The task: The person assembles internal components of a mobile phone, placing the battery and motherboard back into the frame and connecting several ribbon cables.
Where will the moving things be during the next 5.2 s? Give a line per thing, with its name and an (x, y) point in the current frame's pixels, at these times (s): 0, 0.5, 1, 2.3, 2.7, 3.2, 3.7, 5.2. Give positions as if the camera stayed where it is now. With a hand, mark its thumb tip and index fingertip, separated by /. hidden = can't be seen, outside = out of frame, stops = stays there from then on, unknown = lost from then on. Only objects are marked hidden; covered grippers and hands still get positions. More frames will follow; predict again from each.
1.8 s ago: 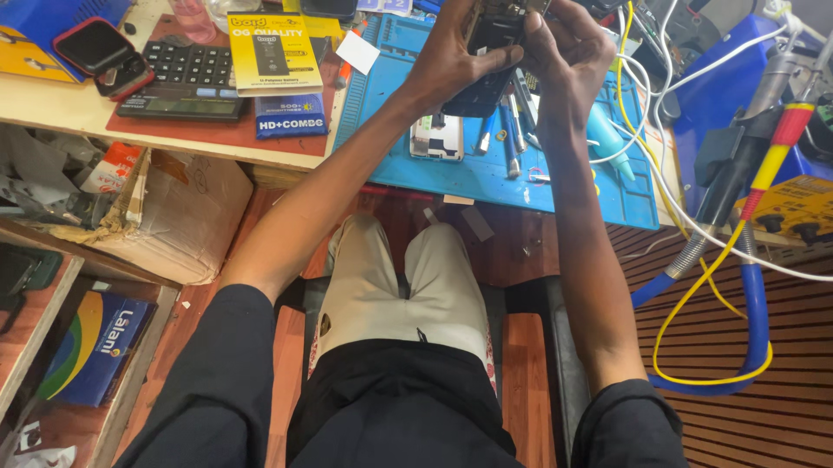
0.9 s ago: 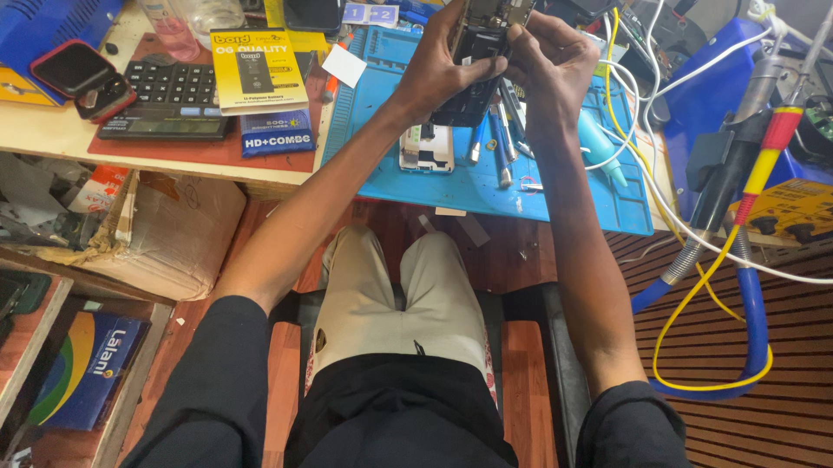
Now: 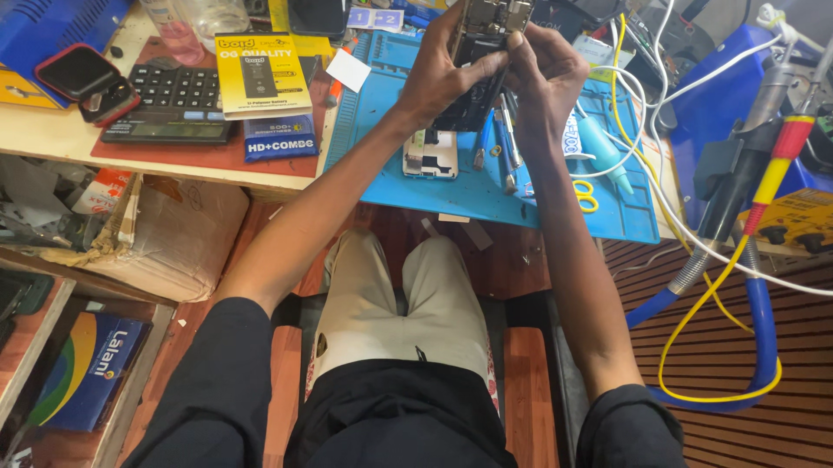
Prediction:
opened black smartphone with exposed battery and motherboard: (482, 60) (475, 65) (459, 59) (453, 53) (448, 45) (460, 58) (454, 55) (485, 63)
left hand: (504, 63)/(502, 18) (500, 61)/(494, 28) (466, 40)/(466, 16) (458, 51)/(438, 4) (458, 44)/(434, 7) (465, 45)/(448, 9) (473, 48)/(452, 8) (506, 78)/(498, 31)
right hand: (516, 39)/(512, 29) (512, 38)/(507, 35) (487, 62)/(485, 29) (466, 94)/(486, 31) (464, 89)/(486, 31) (481, 81)/(499, 31) (475, 86)/(488, 35) (517, 59)/(526, 54)

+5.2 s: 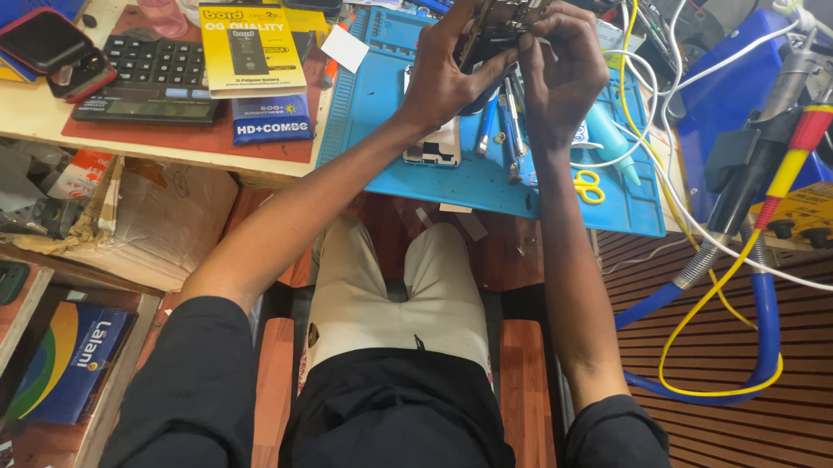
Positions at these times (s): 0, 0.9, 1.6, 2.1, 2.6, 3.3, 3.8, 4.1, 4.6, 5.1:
opened black smartphone with exposed battery and motherboard: (492, 39) (504, 25) (488, 50) (485, 59) stops
left hand: (514, 56)/(508, 3) (511, 63)/outside (509, 56)/outside (493, 40)/outside (483, 43)/outside (481, 40)/outside (488, 39)/outside (489, 40)/outside (489, 37)/outside (489, 45)/outside
right hand: (526, 36)/(536, 30) (525, 37)/(562, 21) (522, 36)/(550, 3) (516, 42)/(540, 9) (514, 38)/(537, 4) (506, 41)/outside (500, 38)/(509, 23) (499, 41)/(509, 27) (510, 42)/(534, 15) (505, 37)/(530, 26)

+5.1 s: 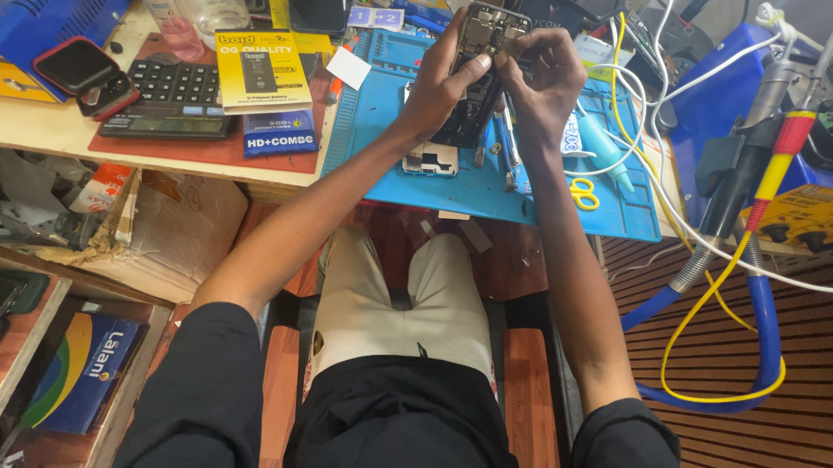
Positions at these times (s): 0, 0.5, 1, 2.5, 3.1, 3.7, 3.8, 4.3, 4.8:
opened black smartphone with exposed battery and motherboard: (479, 74) (437, 48) (396, 43) (403, 50) (385, 42) (424, 70) (431, 78) (439, 100) (434, 100)
small black motherboard cover: hidden (429, 124) (429, 124) (429, 124) (434, 123) (488, 56) (491, 45) (444, 52) (443, 55)
left hand: (485, 65)/(481, 6) (421, 6)/(462, 23) outside/(420, 12) outside/(422, 6) outside/(397, 2) outside/(442, 9) (401, 3)/(453, 11) (418, 16)/(476, 31) (427, 21)/(476, 29)
right hand: (499, 57)/(522, 47) (504, 42)/(520, 17) (428, 142)/(432, 80) (492, 96)/(479, 78) (443, 144)/(436, 80) (492, 60)/(507, 21) (493, 45)/(513, 16) (462, 72)/(458, 68) (469, 69)/(464, 57)

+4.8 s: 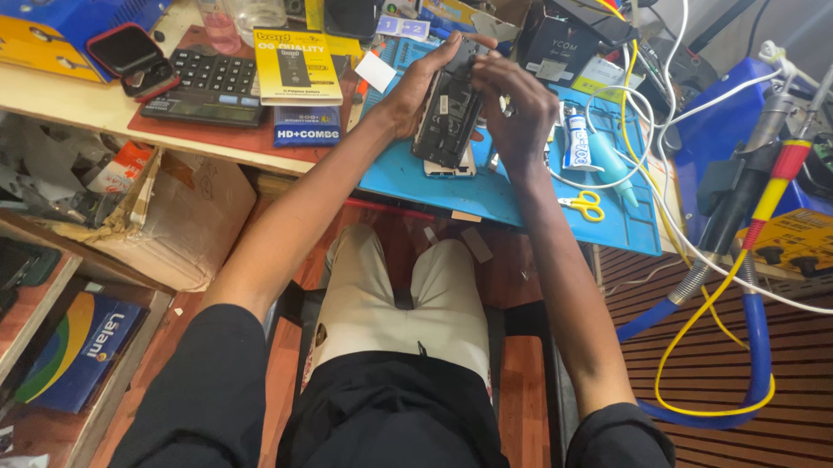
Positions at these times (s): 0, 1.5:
small black motherboard cover: (467, 60) (485, 62)
right hand: (486, 78)/(483, 66) (494, 76)/(502, 52)

